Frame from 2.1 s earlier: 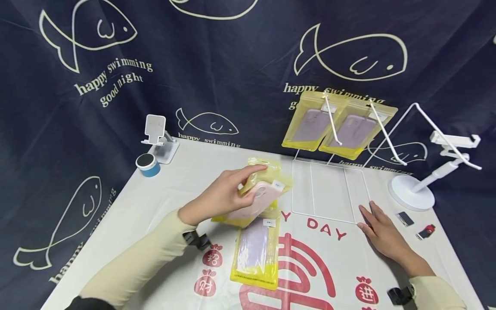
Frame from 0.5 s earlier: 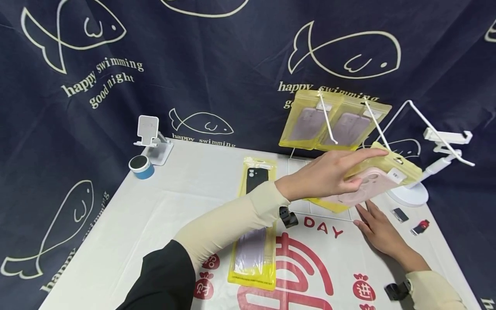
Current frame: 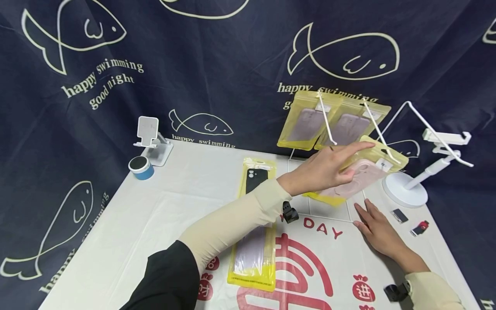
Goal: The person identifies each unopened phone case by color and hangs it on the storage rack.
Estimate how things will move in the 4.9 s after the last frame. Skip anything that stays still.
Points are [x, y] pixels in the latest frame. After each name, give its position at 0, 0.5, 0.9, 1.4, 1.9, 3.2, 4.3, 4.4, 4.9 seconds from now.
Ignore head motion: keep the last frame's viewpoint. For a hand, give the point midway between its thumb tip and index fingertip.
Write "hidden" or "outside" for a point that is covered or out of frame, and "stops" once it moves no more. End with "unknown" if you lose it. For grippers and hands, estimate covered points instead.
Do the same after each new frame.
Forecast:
pink phone case in yellow packet: [359, 174] [360, 164] [358, 152] [358, 137] [354, 129] [350, 131] stops
left hand: [370, 158] [365, 148] [362, 139] [360, 123] [357, 115] [264, 169] [267, 170] [267, 171] [263, 167]

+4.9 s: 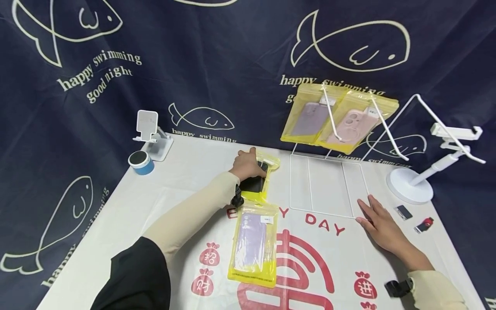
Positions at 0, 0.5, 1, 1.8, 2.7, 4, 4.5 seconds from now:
black phone case in yellow packet: [254, 179] [253, 176] [241, 176] [222, 177] [268, 178] [300, 156] [300, 140]
left hand: [265, 162] [261, 155] [254, 155] [236, 152] [283, 159] [319, 138] [314, 121]

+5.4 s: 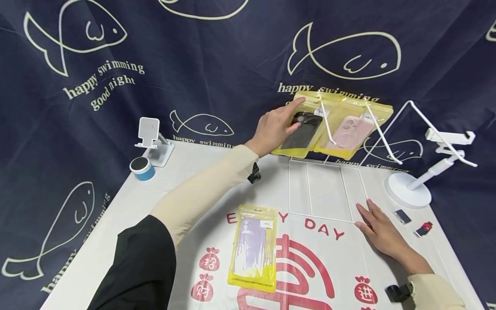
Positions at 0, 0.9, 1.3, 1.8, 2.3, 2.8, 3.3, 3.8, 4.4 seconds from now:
purple phone case in yellow packet: [253, 247] [253, 247] [253, 247] [253, 247] [253, 248] [254, 246] [258, 233] [264, 232] [278, 235]
left hand: [308, 111] [306, 112] [281, 132] [263, 190] [257, 217] [259, 207] [259, 199] [271, 200] [287, 207]

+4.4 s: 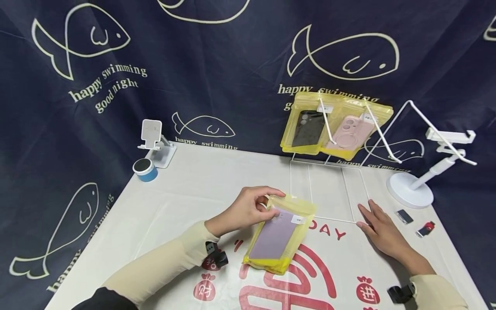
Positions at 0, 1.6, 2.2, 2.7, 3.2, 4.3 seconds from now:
purple phone case in yellow packet: [278, 234] [371, 204] [370, 192] [365, 178] [357, 158] [351, 137]
left hand: [288, 206] [385, 174] [384, 162] [376, 148] [367, 138] [357, 116]

